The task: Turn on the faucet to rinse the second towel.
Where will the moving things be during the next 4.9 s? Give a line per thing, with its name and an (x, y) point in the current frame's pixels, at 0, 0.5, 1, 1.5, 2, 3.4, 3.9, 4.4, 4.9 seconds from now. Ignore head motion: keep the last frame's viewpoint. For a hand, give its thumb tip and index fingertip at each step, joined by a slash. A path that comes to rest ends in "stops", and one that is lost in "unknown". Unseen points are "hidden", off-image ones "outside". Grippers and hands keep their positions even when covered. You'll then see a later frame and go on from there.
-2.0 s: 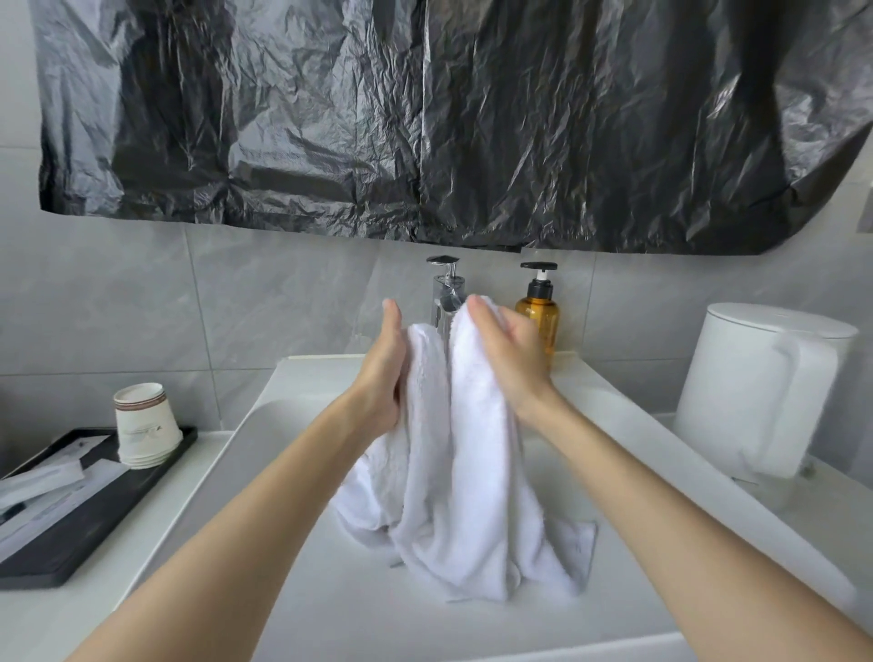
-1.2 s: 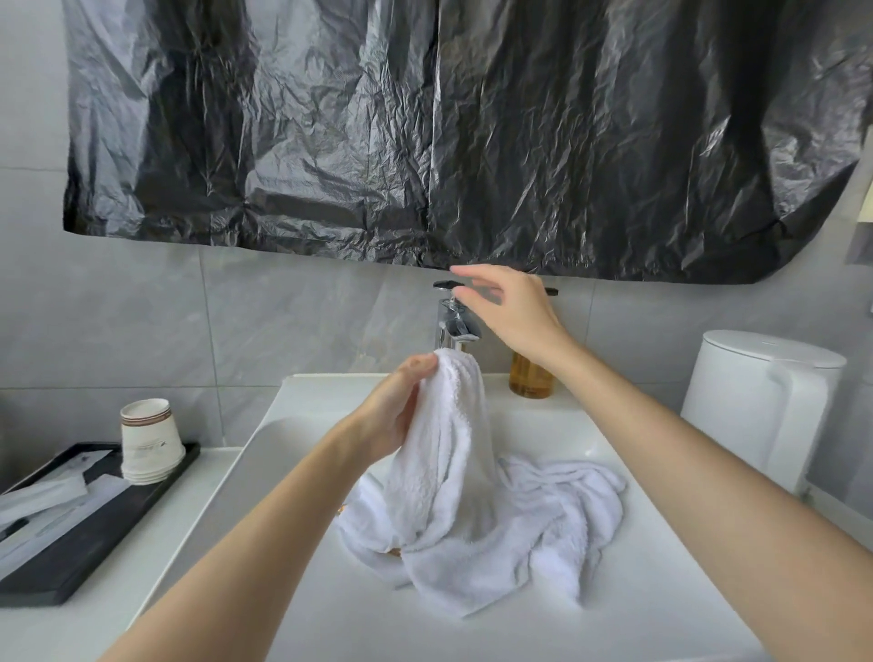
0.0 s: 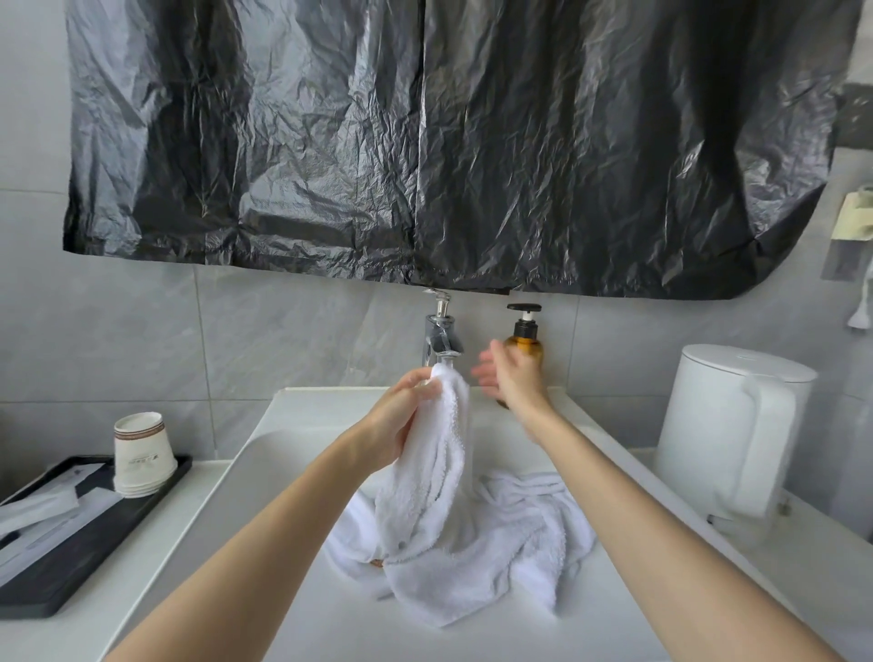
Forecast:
white hotel towel: (450, 512) (468, 493) (514, 476) (513, 481) (490, 486) (472, 504) (469, 503) (468, 502) (498, 486)
left hand: (444, 385)/(448, 381) (468, 389)/(479, 422) (489, 481)/(483, 436) (476, 473)/(473, 468) (409, 421)/(435, 422) (438, 376)/(436, 385) (437, 378)/(441, 385) (434, 372)/(438, 379) (506, 415)/(485, 399)
right hand: (490, 341)/(476, 358) (525, 333)/(526, 355) (599, 304)/(586, 326) (594, 309)/(583, 333) (520, 358)/(518, 363) (436, 300)/(435, 285) (434, 281)/(430, 281) (447, 374)/(450, 417) (534, 318)/(524, 345)

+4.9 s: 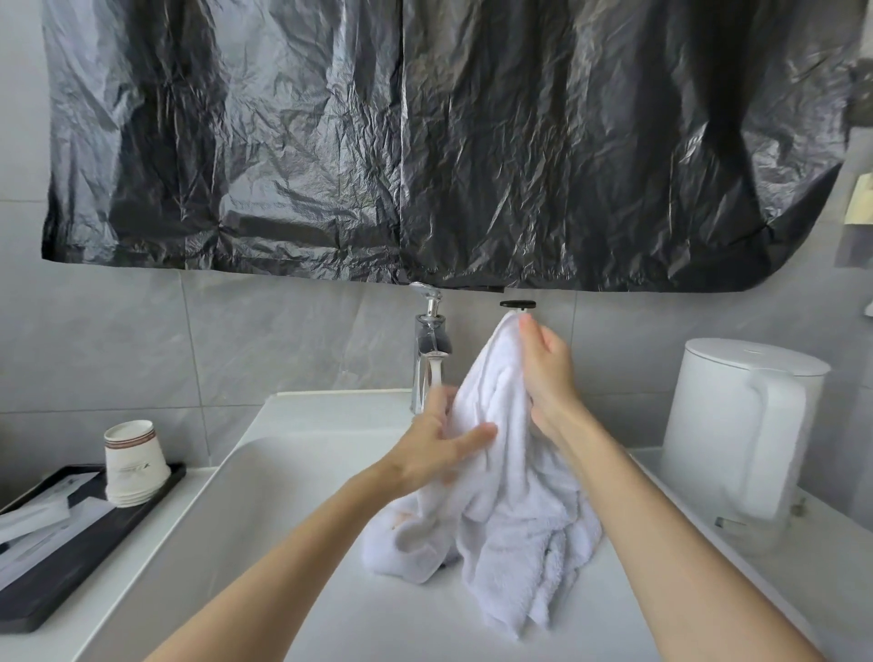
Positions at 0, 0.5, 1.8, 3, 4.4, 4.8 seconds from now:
white hotel towel: (488, 491) (478, 488) (468, 519) (465, 491) (476, 493) (454, 521)
left hand: (495, 417)/(475, 400) (417, 374)/(424, 400) (417, 378)/(438, 401) (396, 355)/(406, 384) (428, 405)/(423, 395) (405, 359)/(412, 383)
right hand: (524, 315)/(515, 343) (501, 348)/(508, 370) (432, 375)/(425, 407) (454, 360)/(454, 387) (470, 374)/(460, 379) (427, 373)/(419, 387)

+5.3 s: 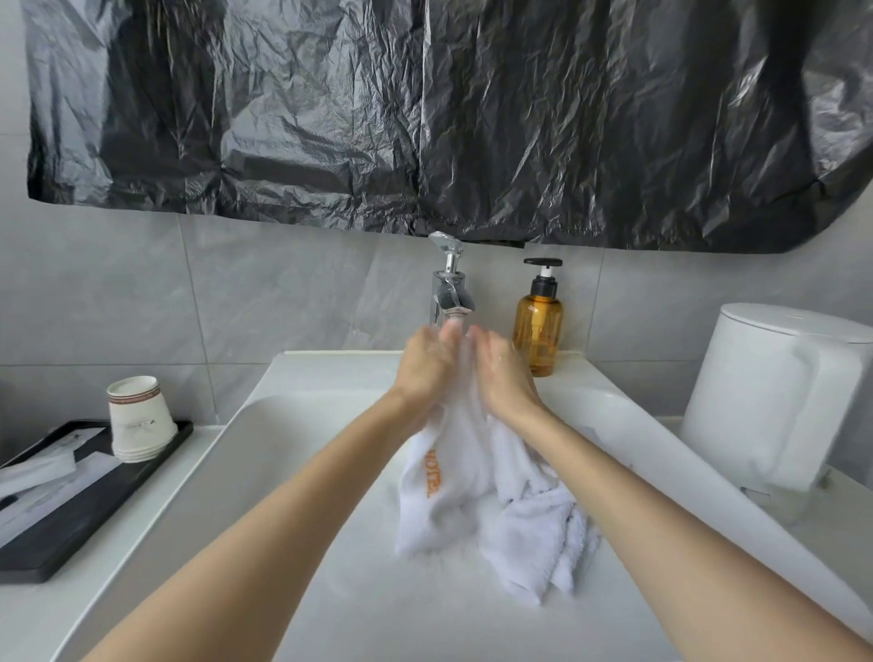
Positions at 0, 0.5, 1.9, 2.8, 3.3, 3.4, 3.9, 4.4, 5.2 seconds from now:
white hotel towel: (480, 478) (475, 445) (515, 458) (513, 455) (492, 490) (491, 491) (482, 490) (484, 443) (492, 468)
left hand: (460, 317)/(466, 352) (356, 269)/(354, 294) (434, 376)/(430, 373) (440, 342)/(441, 363) (469, 334)/(471, 361) (460, 339)/(469, 362) (443, 332)/(465, 355) (403, 298)/(411, 327) (458, 315)/(464, 330)
right hand: (474, 325)/(462, 350) (469, 366)/(464, 361) (515, 335)/(519, 346) (496, 318)/(502, 339) (466, 336)/(460, 361) (459, 335)/(452, 363) (458, 346)/(455, 368) (471, 333)/(486, 351) (477, 325)/(465, 340)

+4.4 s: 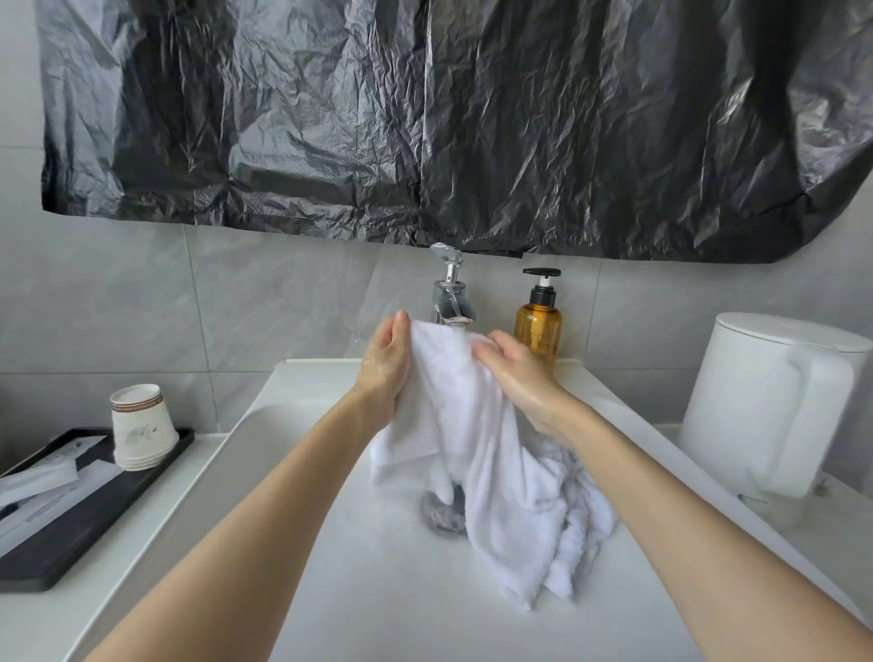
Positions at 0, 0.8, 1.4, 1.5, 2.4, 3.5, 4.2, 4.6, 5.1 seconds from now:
white hotel towel: (484, 450) (492, 476) (485, 453) (483, 453) (478, 461) (487, 429) (479, 489) (475, 488) (473, 500)
left hand: (405, 307)/(413, 336) (459, 325)/(465, 339) (419, 311)/(419, 337) (416, 316)/(410, 338) (431, 354)/(425, 379) (422, 352)/(395, 369) (454, 343)/(467, 373) (422, 340)/(435, 371) (430, 348)/(448, 375)
right hand: (471, 342)/(486, 360) (477, 334)/(466, 349) (469, 339)/(483, 372) (462, 346)/(491, 374) (443, 374)/(454, 378) (511, 333)/(510, 354) (466, 339)/(454, 363) (446, 341)/(461, 374) (440, 350)/(439, 387)

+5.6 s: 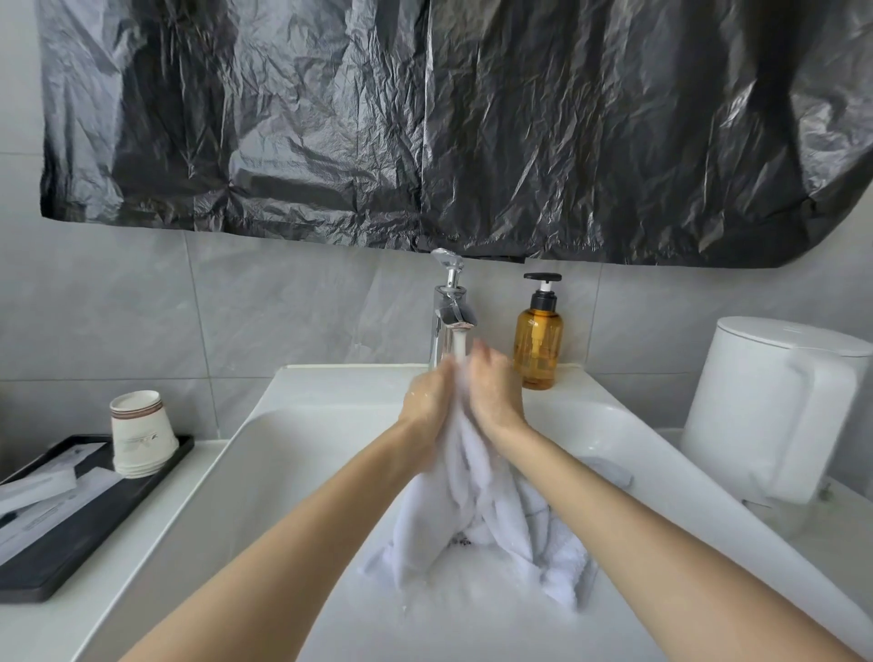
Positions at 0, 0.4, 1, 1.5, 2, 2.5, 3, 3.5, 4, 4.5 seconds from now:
white hotel towel: (477, 498) (476, 471) (481, 465) (477, 499) (482, 485) (463, 469) (479, 456) (466, 457) (485, 456) (484, 452)
left hand: (451, 356)/(471, 380) (392, 313)/(408, 345) (460, 370)/(446, 412) (426, 329)/(427, 354) (454, 346)/(443, 385) (380, 352)/(360, 382) (442, 384)/(431, 394) (411, 364)/(394, 358) (426, 380)/(414, 395) (428, 373)/(435, 393)
right hand: (478, 334)/(470, 370) (412, 395)/(440, 375) (473, 344)/(480, 340) (449, 344)/(453, 361) (469, 352)/(457, 371) (467, 432)/(478, 429) (479, 379)/(474, 357) (489, 386)/(492, 399) (515, 349)/(511, 369) (526, 337)/(510, 342)

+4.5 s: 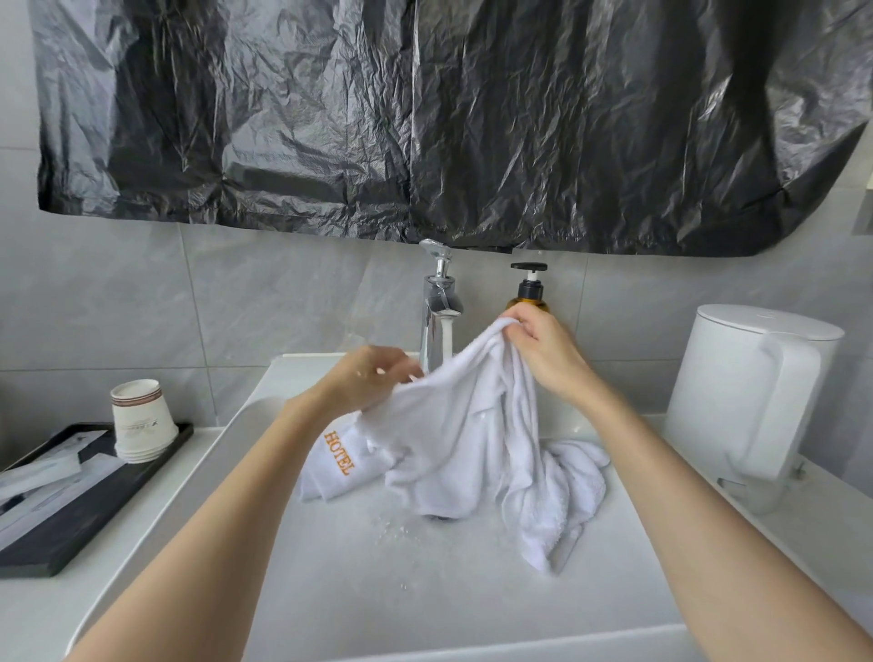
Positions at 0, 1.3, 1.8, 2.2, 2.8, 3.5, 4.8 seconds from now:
white hotel towel: (471, 434) (471, 428) (498, 439) (500, 439) (499, 441) (460, 415) (465, 475)
left hand: (417, 359)/(423, 378) (417, 348)/(416, 352) (473, 406)/(458, 382) (471, 400)/(460, 404) (430, 423)/(445, 427) (399, 314)/(384, 317) (427, 335)/(446, 361)
right hand: (511, 325)/(495, 329) (494, 332)/(485, 341) (501, 342)/(503, 342) (505, 345)/(509, 343) (523, 317)/(510, 323) (456, 349)/(479, 369) (447, 319)/(443, 351)

